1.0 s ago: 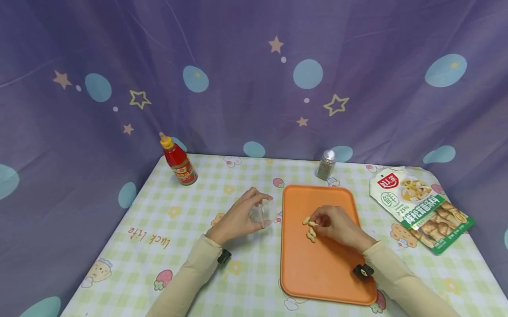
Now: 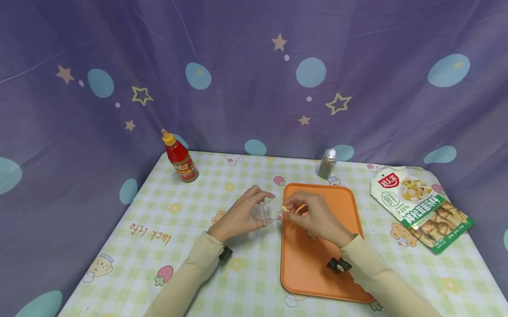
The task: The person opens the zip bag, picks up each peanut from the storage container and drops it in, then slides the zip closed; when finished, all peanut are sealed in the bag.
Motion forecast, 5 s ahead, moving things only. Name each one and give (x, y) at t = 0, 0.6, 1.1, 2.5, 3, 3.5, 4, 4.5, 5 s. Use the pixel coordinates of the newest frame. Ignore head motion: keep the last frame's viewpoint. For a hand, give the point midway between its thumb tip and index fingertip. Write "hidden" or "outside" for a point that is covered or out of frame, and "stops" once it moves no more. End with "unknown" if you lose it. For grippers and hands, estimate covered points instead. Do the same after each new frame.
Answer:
peanut in shell: (285, 209) (275, 209) hidden hidden hidden hidden hidden hidden hidden
peanut in shell: hidden hidden hidden (312, 230) (313, 228) (309, 224) (291, 215) (275, 209) hidden
right hand: (278, 211) (267, 212) (271, 212) (306, 229) (307, 229) (302, 225) (284, 217) (268, 212) (268, 211)

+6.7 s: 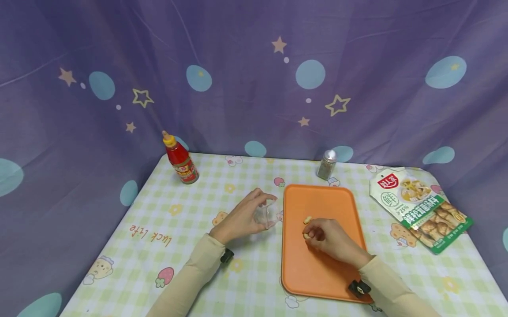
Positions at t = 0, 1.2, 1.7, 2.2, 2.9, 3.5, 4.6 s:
peanut in shell: (306, 236) (281, 212) (273, 210) hidden hidden hidden hidden
right hand: (300, 237) (274, 213) (267, 212) (269, 211) (295, 209) (300, 219) (291, 220)

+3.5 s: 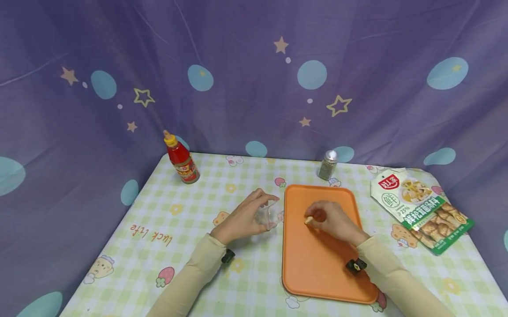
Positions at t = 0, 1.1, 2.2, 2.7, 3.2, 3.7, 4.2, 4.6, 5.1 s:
clear plastic zip bag: (267, 216) (268, 216) (268, 216) (270, 218) (273, 222) (275, 222) (276, 221) (276, 220) (271, 221)
peanut in shell: (308, 220) (299, 218) (275, 218) hidden hidden hidden hidden hidden hidden
left hand: (270, 213) (271, 215) (271, 215) (272, 215) (276, 219) (281, 219) (282, 218) (281, 220) (267, 203)
right hand: (301, 220) (292, 221) (270, 221) (276, 217) (278, 217) (277, 222) (275, 221) (280, 221) (285, 211)

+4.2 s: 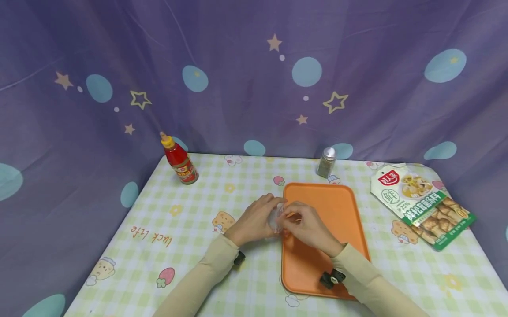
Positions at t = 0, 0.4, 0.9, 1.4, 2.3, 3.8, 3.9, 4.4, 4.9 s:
clear plastic zip bag: (275, 220) (274, 219) (269, 221) (266, 229) (260, 228) stops
left hand: (280, 217) (279, 219) (266, 202) (256, 207) (243, 203) (239, 205) stops
right hand: (273, 220) (279, 220) (283, 210) (276, 206) (256, 203) (248, 205) stops

